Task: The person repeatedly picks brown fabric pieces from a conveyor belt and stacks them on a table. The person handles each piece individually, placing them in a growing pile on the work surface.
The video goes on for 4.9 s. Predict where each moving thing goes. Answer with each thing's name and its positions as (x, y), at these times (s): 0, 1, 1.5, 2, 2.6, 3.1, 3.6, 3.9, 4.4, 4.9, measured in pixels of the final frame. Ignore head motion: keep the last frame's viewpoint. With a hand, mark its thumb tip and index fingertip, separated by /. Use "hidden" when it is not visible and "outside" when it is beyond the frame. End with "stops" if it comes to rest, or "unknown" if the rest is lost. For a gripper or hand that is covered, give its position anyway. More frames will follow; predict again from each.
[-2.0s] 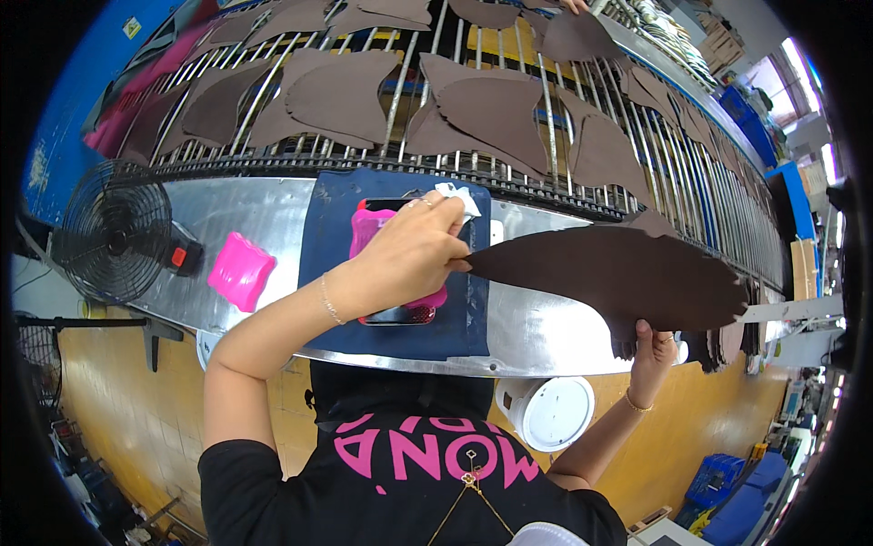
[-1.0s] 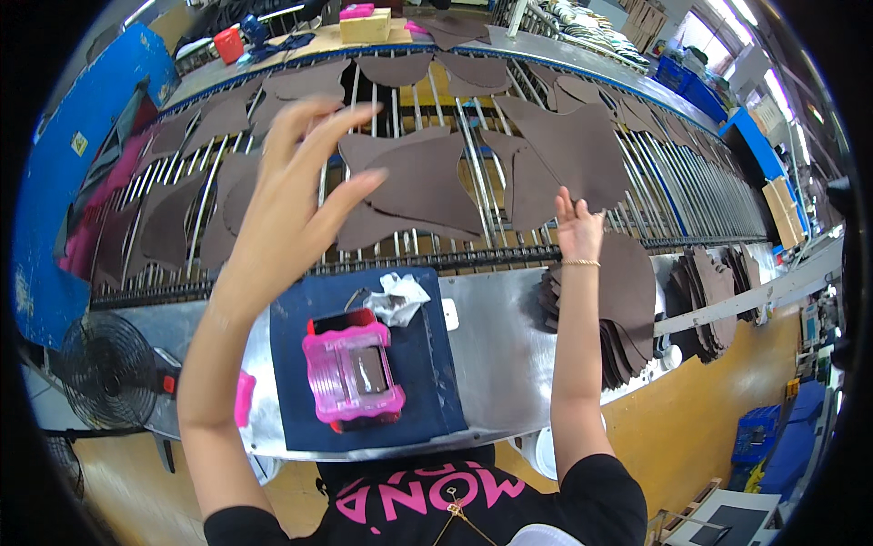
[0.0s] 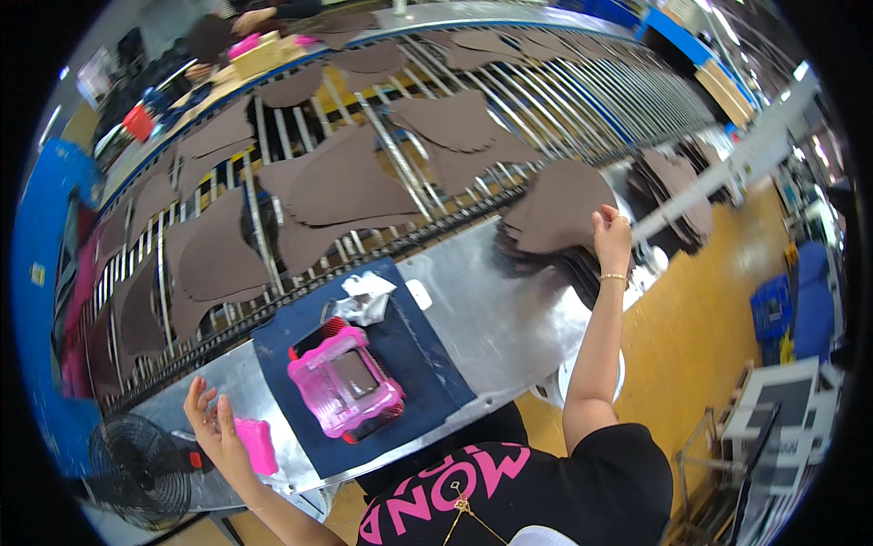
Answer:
brown fabric piece: (562, 202) (446, 136) (233, 292) (322, 312) (526, 267) (484, 176) (432, 133) (454, 124) (437, 138) (437, 138)
left hand: (222, 398)/(200, 378) (279, 362)/(243, 329) (164, 430)/(163, 419) (238, 418)/(239, 415) (376, 356)/(364, 352) (435, 87)/(416, 74) (333, 189)/(340, 127) (204, 313)/(185, 280) (197, 369)/(176, 348) (222, 386)/(224, 380)
right hand: (592, 213)/(602, 208) (591, 213)/(576, 190) (353, 356)/(347, 333) (421, 331)/(417, 325) (600, 275)/(602, 266) (561, 200)/(576, 186) (422, 187)/(420, 192) (439, 155)/(434, 154) (449, 154)/(442, 168) (605, 252)/(625, 250)

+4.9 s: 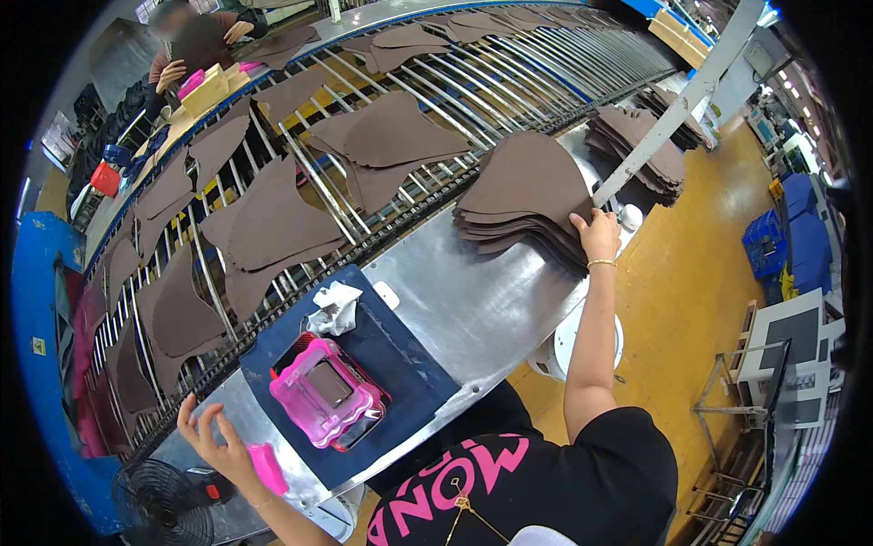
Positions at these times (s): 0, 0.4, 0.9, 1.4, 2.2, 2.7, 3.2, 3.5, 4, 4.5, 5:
brown fabric piece: (532, 177) (527, 179) (283, 231) (198, 334) (445, 246) (487, 91) (474, 79) (471, 92) (460, 104) stops
brown fabric piece: hidden hidden (498, 187) (498, 187) (498, 187) (498, 187) (498, 187) (498, 187) (521, 173) (522, 184) (258, 312)
left hand: (216, 417)/(217, 411) (231, 420)/(229, 408) (240, 389)/(216, 368) (175, 484)/(172, 479) (314, 386)/(309, 382) (296, 347)/(276, 325) (242, 394)/(234, 386) (241, 401)/(233, 394) (244, 415)/(240, 404) (248, 435)/(244, 423) (256, 389)/(219, 360)
right hand: (572, 216)/(594, 211) (575, 212)/(588, 200) (432, 250)/(415, 235) (310, 378)/(304, 363) (504, 268)/(512, 269) (569, 162)/(564, 153) (492, 113)/(491, 103) (495, 105)/(502, 100) (573, 206)/(591, 196) (584, 207)/(595, 196) (499, 202)/(484, 180)

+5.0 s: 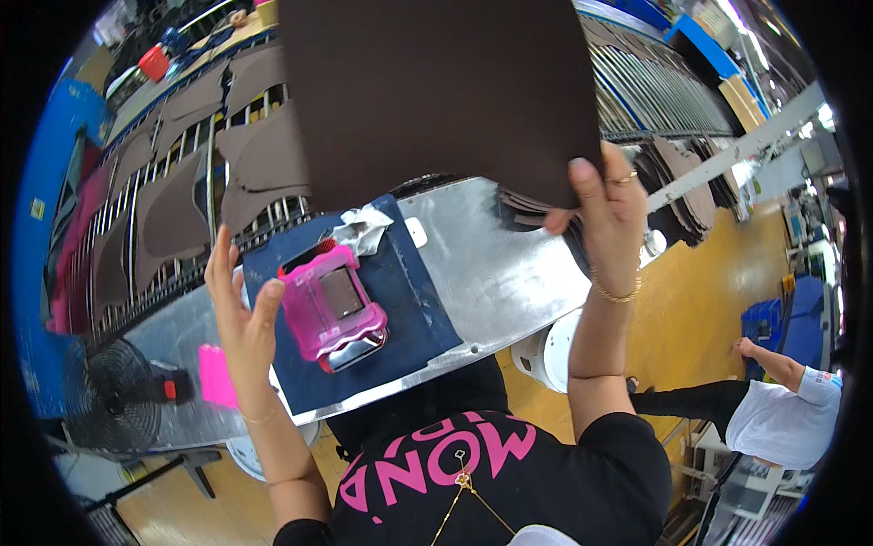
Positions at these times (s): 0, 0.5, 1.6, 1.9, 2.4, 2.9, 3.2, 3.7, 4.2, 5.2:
brown fabric piece: (443, 89) (234, 206) (469, 183) (349, 221) (546, 51) (516, 57) (496, 83) stops
thin metal pick: (319, 235) (319, 235) (319, 235) (319, 235) (319, 235) (319, 235) (319, 235) (319, 235) (311, 243) (365, 268)
left hand: (268, 273)/(236, 235) (131, 360)/(135, 348) (376, 245)/(365, 240) (465, 27)/(453, 19) (295, 22)/outside (191, 341)/(171, 335) (207, 341)/(187, 336) (219, 326)/(198, 324) stops
right hand: (576, 162)/(566, 141) (334, 278)/(336, 251) (601, 221)/(604, 213) (616, 183)/(618, 182) (601, 117)/(602, 115) (544, 94)/(554, 94) (544, 84)/(548, 89) (346, 215)/(341, 212) (325, 231)/(322, 230) (370, 275)/(376, 273)

